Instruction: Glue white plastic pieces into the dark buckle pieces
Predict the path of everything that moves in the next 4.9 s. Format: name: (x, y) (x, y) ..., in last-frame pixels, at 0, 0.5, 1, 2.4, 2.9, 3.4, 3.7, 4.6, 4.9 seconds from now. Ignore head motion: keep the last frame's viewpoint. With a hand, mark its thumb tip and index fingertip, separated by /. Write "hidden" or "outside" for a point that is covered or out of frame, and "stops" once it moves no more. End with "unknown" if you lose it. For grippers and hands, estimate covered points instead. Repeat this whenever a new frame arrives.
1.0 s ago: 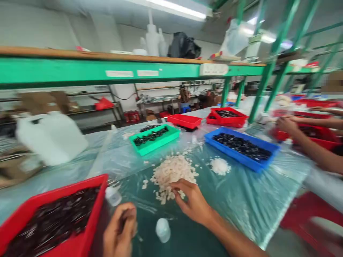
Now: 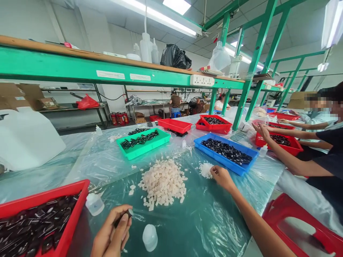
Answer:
translucent glue bottle: (150, 238) (150, 238) (150, 238) (150, 238) (150, 238) (150, 238) (150, 238) (150, 238) (149, 245)
dark buckle piece: (116, 224) (123, 220) (126, 220) hidden hidden (198, 196) hidden hidden hidden
small white plastic piece: (211, 171) (132, 208) (134, 211) hidden hidden hidden hidden hidden hidden
right hand: (206, 170)/(207, 168) (136, 209)/(133, 215) (138, 210)/(134, 215) (141, 215)/(131, 202) (139, 246)/(131, 216) (204, 202)/(199, 195) (223, 148)/(223, 147) (156, 229)/(154, 237) (150, 251)/(143, 234)

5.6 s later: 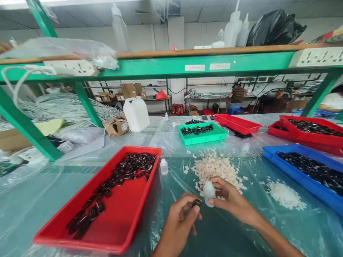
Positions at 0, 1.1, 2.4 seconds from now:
translucent glue bottle: (209, 193) (216, 205) (220, 208)
left hand: (201, 206)/(203, 208) (190, 210)/(197, 201) (192, 212)/(199, 203)
right hand: (208, 201)/(207, 192) (215, 215)/(211, 196) (219, 218)/(215, 203)

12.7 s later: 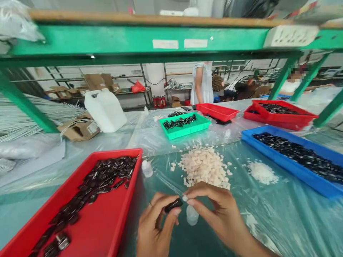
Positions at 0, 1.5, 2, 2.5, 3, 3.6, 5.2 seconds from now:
dark buckle piece: (174, 205) hidden hidden hidden (180, 211) (183, 218) hidden
flat white plastic piece: (185, 198) hidden hidden hidden (187, 210) (191, 220) hidden
small white plastic piece: hidden hidden hidden (194, 190) (190, 207) (190, 216) hidden
right hand: (189, 202)/(187, 200) (213, 178)/(205, 172) (231, 167)/(229, 163) (196, 189)/(197, 188) (191, 209)/(193, 214) (191, 217)/(194, 220) (283, 147)/(283, 145)

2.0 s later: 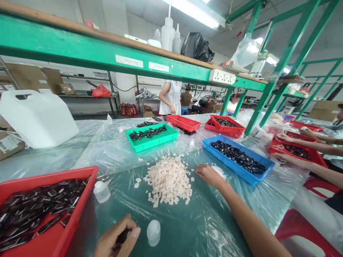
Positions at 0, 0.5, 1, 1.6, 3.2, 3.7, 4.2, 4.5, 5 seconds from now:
translucent glue bottle: (153, 233) (153, 233) (153, 233) (153, 233) (153, 233) (153, 233) (153, 233) (153, 233) (160, 189)
dark buckle piece: hidden hidden (136, 235) (139, 243) hidden hidden hidden hidden hidden
flat white plastic piece: hidden hidden (145, 230) (148, 241) hidden hidden hidden hidden hidden
small white plastic piece: hidden (152, 205) (147, 226) (145, 237) hidden hidden hidden hidden hidden
right hand: (193, 174)/(192, 171) (153, 204)/(156, 202) (146, 228)/(150, 232) (145, 237)/(150, 240) (224, 153)/(224, 151) (224, 190)/(220, 183) (180, 230)/(175, 219) (161, 254)/(154, 232) (156, 204)/(156, 197)

